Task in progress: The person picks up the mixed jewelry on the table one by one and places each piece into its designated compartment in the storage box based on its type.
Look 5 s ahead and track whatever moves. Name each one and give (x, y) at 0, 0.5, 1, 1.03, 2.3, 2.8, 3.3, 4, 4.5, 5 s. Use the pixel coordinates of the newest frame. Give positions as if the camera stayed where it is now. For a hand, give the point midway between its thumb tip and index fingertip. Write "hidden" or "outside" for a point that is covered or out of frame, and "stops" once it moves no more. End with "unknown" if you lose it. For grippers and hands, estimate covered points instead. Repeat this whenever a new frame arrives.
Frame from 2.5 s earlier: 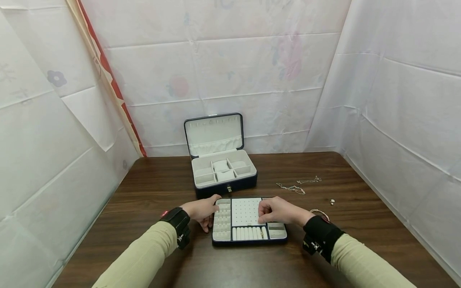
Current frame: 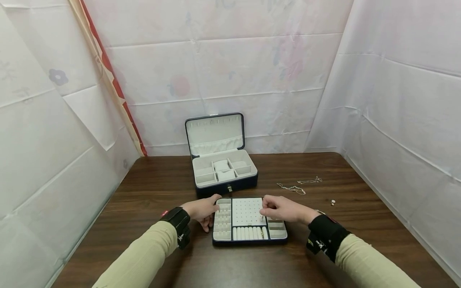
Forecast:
right hand: (258, 213) (266, 205) (280, 194) (281, 193) (313, 196) (324, 204) stops

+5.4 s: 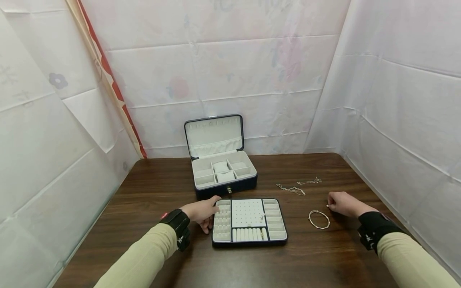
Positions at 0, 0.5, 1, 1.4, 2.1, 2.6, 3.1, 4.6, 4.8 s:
right hand: (326, 207) (326, 208) (326, 205) (325, 204) (318, 202) (310, 199) (305, 195) (282, 196) (279, 197)

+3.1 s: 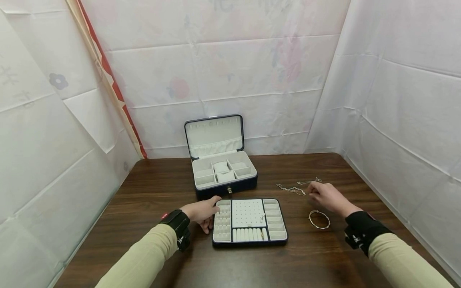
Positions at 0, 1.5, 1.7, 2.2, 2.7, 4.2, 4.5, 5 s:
small pearl earring: hidden hidden hidden (276, 200) (273, 204) (262, 212) stops
right hand: (305, 195) (282, 196) (279, 197) (272, 200) (268, 204) (256, 211) (255, 212) (254, 214)

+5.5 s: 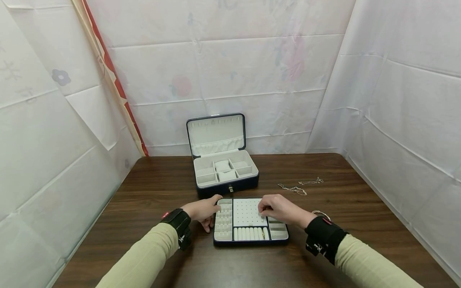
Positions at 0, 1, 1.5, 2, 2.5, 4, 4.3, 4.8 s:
right hand: (255, 216) (254, 216) (254, 217) (252, 216) (252, 215) (270, 204) (272, 205) (274, 206)

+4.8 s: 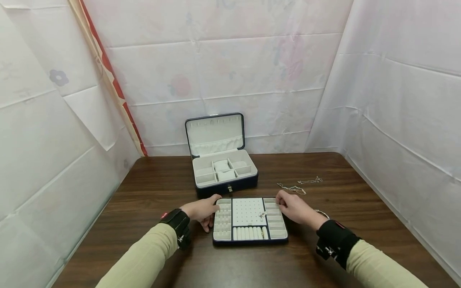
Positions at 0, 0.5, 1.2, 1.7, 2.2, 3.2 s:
left hand: (215, 203) (214, 203) (196, 189) (190, 177) unknown

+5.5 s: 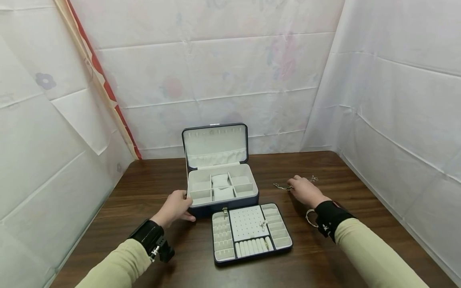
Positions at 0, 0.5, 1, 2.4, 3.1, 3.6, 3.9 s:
silver chain necklace: (286, 188) (286, 188) (285, 187) (288, 189) (283, 180) (275, 175) (270, 178)
left hand: (185, 201) (185, 202) (186, 202) (185, 200) (179, 183) (192, 173) (204, 171)
right hand: (285, 188) (284, 187) (286, 189) (288, 190) (281, 177) (270, 168) (265, 165)

